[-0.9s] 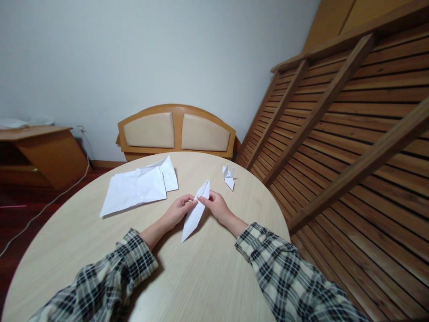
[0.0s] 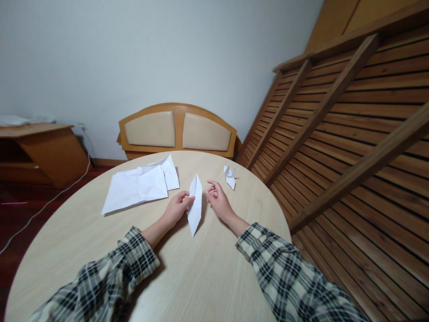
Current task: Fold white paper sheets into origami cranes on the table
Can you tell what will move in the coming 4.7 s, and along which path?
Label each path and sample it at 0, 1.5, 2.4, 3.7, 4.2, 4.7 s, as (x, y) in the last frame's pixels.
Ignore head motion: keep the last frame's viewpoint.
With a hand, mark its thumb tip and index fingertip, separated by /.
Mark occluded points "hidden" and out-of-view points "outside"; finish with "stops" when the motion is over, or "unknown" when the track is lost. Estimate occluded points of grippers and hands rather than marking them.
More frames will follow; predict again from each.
partly folded white paper crane: (195, 204) (195, 196) (197, 191) (198, 194) (196, 198) (196, 199)
left hand: (195, 197)/(194, 199) (193, 196)/(192, 196) (195, 197)/(194, 197) (198, 199)/(198, 203) (195, 196)/(194, 206) (195, 197)/(192, 207)
right hand: (206, 192)/(207, 182) (202, 200)/(199, 200) (201, 198)/(203, 198) (198, 200)/(201, 203) (195, 204)/(196, 204) (195, 205)/(194, 204)

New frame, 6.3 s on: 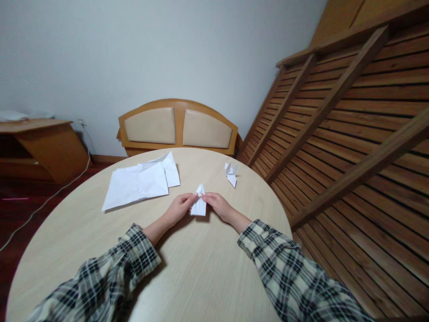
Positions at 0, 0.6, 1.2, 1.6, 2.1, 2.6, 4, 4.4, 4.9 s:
partly folded white paper crane: (199, 202) (202, 196) (196, 188) (196, 187) (199, 189) stops
left hand: (199, 196)/(197, 206) (201, 199)/(199, 207) (195, 191)/(196, 197) (194, 191)/(195, 196) (198, 195)/(198, 197) (196, 196)/(193, 196) (196, 194)/(194, 198) stops
right hand: (200, 197)/(199, 203) (205, 189)/(203, 197) (202, 192)/(203, 199) (200, 196)/(200, 199) (200, 199)/(200, 201) stops

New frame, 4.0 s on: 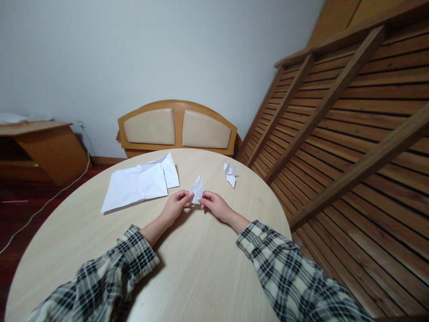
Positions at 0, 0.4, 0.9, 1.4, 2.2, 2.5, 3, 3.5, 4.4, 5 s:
partly folded white paper crane: (197, 191) (197, 191) (197, 191) (196, 191) (196, 189) (196, 188) (197, 189) (196, 193) (198, 202) (199, 203)
left hand: (194, 195)/(193, 199) (196, 195)/(192, 200) (195, 195)/(193, 200) (194, 195)/(190, 193) (194, 196)/(191, 190) (193, 197)/(191, 190) (195, 197)/(193, 199) (194, 195)/(194, 198) (198, 202)/(194, 204) (197, 200)/(197, 200)
right hand: (197, 200)/(198, 203) (197, 200)/(199, 202) (197, 200)/(199, 203) (197, 199)/(199, 201) (197, 198)/(199, 194) (197, 199)/(201, 196) (198, 199)/(202, 198) (196, 202)/(201, 200) (197, 199)/(195, 203) (197, 200)/(195, 204)

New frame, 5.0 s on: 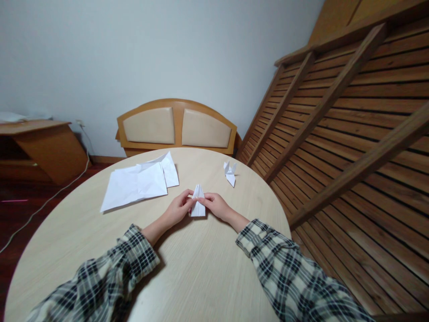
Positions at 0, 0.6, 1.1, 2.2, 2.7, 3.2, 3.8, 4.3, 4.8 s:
partly folded white paper crane: (198, 202) (199, 207) (201, 205) (203, 201) (198, 194) (199, 194) (202, 195) (200, 194) (199, 193)
left hand: (197, 199)/(197, 199) (199, 202)/(200, 198) (199, 201)/(201, 198) (202, 206)/(201, 208) (199, 200)/(197, 201) stops
right hand: (196, 199)/(195, 203) (197, 198)/(198, 204) (200, 194)/(201, 200) (207, 186)/(207, 197) (203, 192)/(207, 179) (202, 193)/(205, 178) (207, 189)/(209, 182) (207, 189)/(207, 181) (203, 192)/(203, 188)

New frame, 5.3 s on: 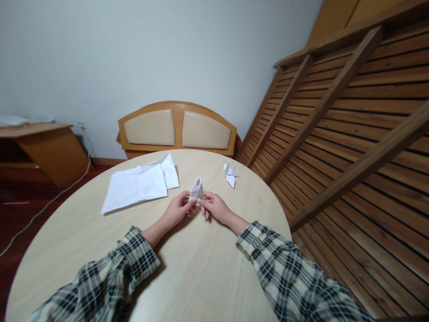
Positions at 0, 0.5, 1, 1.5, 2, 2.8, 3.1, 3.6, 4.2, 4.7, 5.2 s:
right hand: (196, 200)/(194, 201) (198, 199)/(195, 199) (200, 198)/(196, 198) (200, 198)/(197, 201) (201, 200)/(193, 196) (202, 204)/(191, 198) (202, 203)/(190, 200) (201, 207)/(189, 207) (205, 200)/(199, 199) (201, 194)/(201, 200) (200, 195)/(205, 202)

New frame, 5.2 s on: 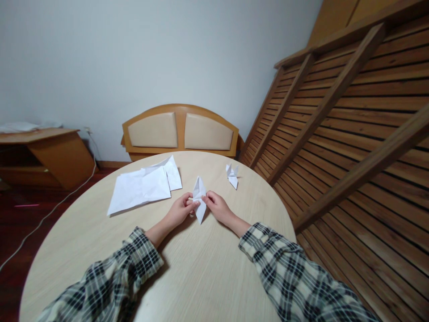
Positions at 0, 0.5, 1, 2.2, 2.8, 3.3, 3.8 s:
left hand: (201, 203)/(197, 201) (199, 201)/(197, 203) (198, 200)/(197, 201) (195, 196)/(196, 201) (198, 199)/(198, 201) stops
right hand: (202, 196)/(207, 203) (201, 198)/(207, 205) (202, 198)/(207, 204) (200, 200)/(196, 196) (203, 197)/(205, 190) (204, 197)/(204, 193) (204, 198)/(204, 196)

